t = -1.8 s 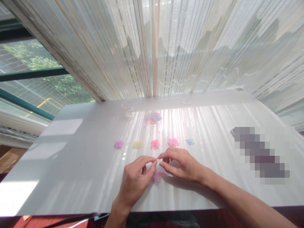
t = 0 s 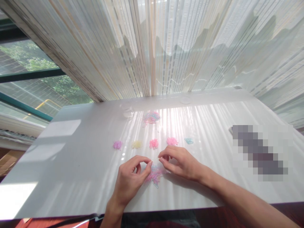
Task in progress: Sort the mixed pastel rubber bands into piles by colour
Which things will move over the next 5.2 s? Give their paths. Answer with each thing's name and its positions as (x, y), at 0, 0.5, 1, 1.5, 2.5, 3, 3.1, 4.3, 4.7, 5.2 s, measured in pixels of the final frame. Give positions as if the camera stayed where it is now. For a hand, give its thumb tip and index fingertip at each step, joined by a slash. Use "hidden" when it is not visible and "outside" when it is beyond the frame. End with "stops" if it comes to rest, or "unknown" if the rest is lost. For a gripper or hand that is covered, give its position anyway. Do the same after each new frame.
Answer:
yellow rubber band: (152, 161) (141, 147) (142, 147) hidden hidden hidden hidden hidden hidden hidden
left hand: (148, 162)/(149, 165) (137, 150)/(139, 150) (138, 150)/(139, 151) (145, 171)/(149, 167) (146, 170)/(147, 173) (149, 170)/(149, 173) (149, 170)/(150, 173) (152, 168)/(154, 167) (154, 167)/(157, 167) (151, 166)/(154, 166)
right hand: (162, 159)/(160, 162) (162, 159)/(160, 162) (162, 159)/(160, 162) (160, 173)/(156, 169) (161, 168)/(158, 170) (157, 174)/(156, 173) (158, 172)/(157, 173) (161, 167)/(159, 168) (159, 168)/(158, 169) (160, 165)/(159, 167)

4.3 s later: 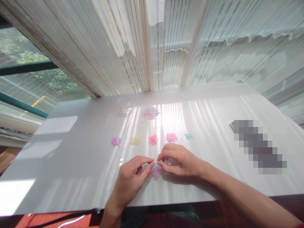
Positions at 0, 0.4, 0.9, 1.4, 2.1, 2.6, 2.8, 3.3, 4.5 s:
yellow rubber band: (156, 161) (156, 161) (155, 158) (153, 158) (133, 142) hidden hidden hidden hidden
left hand: (151, 164)/(154, 163) (153, 163)/(156, 163) (151, 161)/(153, 162) (148, 160)/(150, 160) (131, 145)/(130, 144) (134, 148)/(132, 145) (139, 160)/(139, 157) (147, 171)/(150, 168) (137, 176)/(138, 183)
right hand: (160, 162)/(158, 164) (159, 164)/(157, 165) (159, 160)/(158, 162) (160, 159)/(159, 162) (161, 159)/(160, 161) (161, 158)/(160, 161) (162, 159)/(159, 161) (161, 170)/(158, 168) (159, 167)/(156, 167)

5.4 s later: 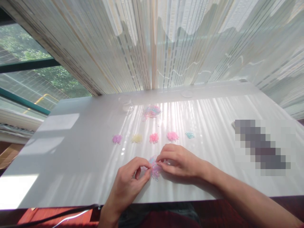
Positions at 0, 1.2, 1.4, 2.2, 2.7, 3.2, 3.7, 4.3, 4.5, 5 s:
pink rubber band: hidden (157, 152) (157, 152) (156, 153) (156, 153) (156, 153) (156, 152) (155, 152) (153, 149) (148, 142)
left hand: (148, 168)/(150, 170) (152, 156)/(154, 156) (151, 155)/(153, 155) (150, 156)/(151, 156) (150, 156)/(152, 156) (150, 156)/(152, 156) (150, 155)/(151, 155) (149, 155)/(151, 155) (147, 152)/(149, 153) (142, 146)/(144, 145)
right hand: (159, 164)/(156, 165) (162, 153)/(160, 155) (163, 152)/(161, 154) (162, 153)/(160, 156) (161, 154)/(159, 156) (162, 154)/(160, 156) (161, 153)/(160, 155) (161, 153)/(159, 156) (162, 151)/(161, 154) (164, 149)/(163, 153)

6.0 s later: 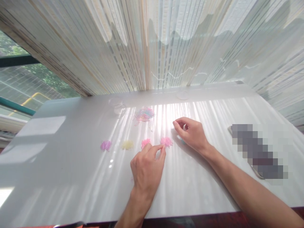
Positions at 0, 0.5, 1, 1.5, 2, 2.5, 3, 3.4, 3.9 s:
pink rubber band: (164, 146) (165, 147) (168, 147) (169, 148) (170, 149) (171, 148) (170, 148) (148, 149) (154, 150)
left hand: (157, 148)/(160, 147) (158, 149)/(161, 150) (162, 148)/(164, 150) (164, 149)/(166, 154) (165, 148)/(166, 154) (165, 148)/(167, 155) (165, 151)/(167, 153) (145, 152)/(147, 155) (145, 151)/(147, 154)
right hand: (175, 122)/(175, 127) (180, 121)/(179, 125) stops

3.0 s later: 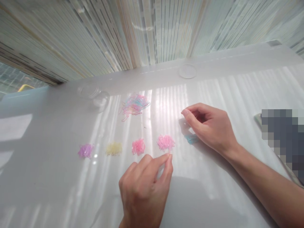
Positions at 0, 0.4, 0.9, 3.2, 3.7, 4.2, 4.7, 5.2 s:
pink rubber band: (170, 152) (141, 154) (150, 154) stops
left hand: (163, 158)/(167, 162) (136, 160)/(138, 164) (137, 158)/(139, 162) (130, 157)/(129, 155) (127, 157)/(128, 159) (130, 156)/(133, 159) (140, 163)/(143, 161) (140, 163)/(146, 164)

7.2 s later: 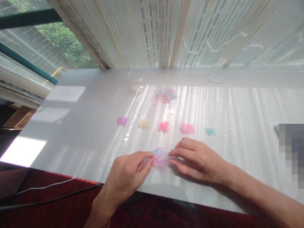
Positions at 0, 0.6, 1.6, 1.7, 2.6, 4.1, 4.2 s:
coral pink rubber band: hidden (172, 152) (164, 128) (164, 128) hidden hidden hidden
light pink rubber band: hidden hidden hidden hidden (181, 135) (191, 128) (190, 129)
left hand: (150, 159)/(153, 160) (164, 153)/(169, 154) (157, 129)/(161, 129) (157, 130)/(161, 129) (170, 138)/(174, 136) (157, 132)/(160, 131) (157, 132)/(160, 131)
right hand: (173, 161)/(170, 158) (180, 154)/(176, 154) (186, 140)/(182, 142) (187, 140)/(183, 140) (191, 135)/(188, 137) (195, 131)/(194, 127) (194, 132)/(193, 129)

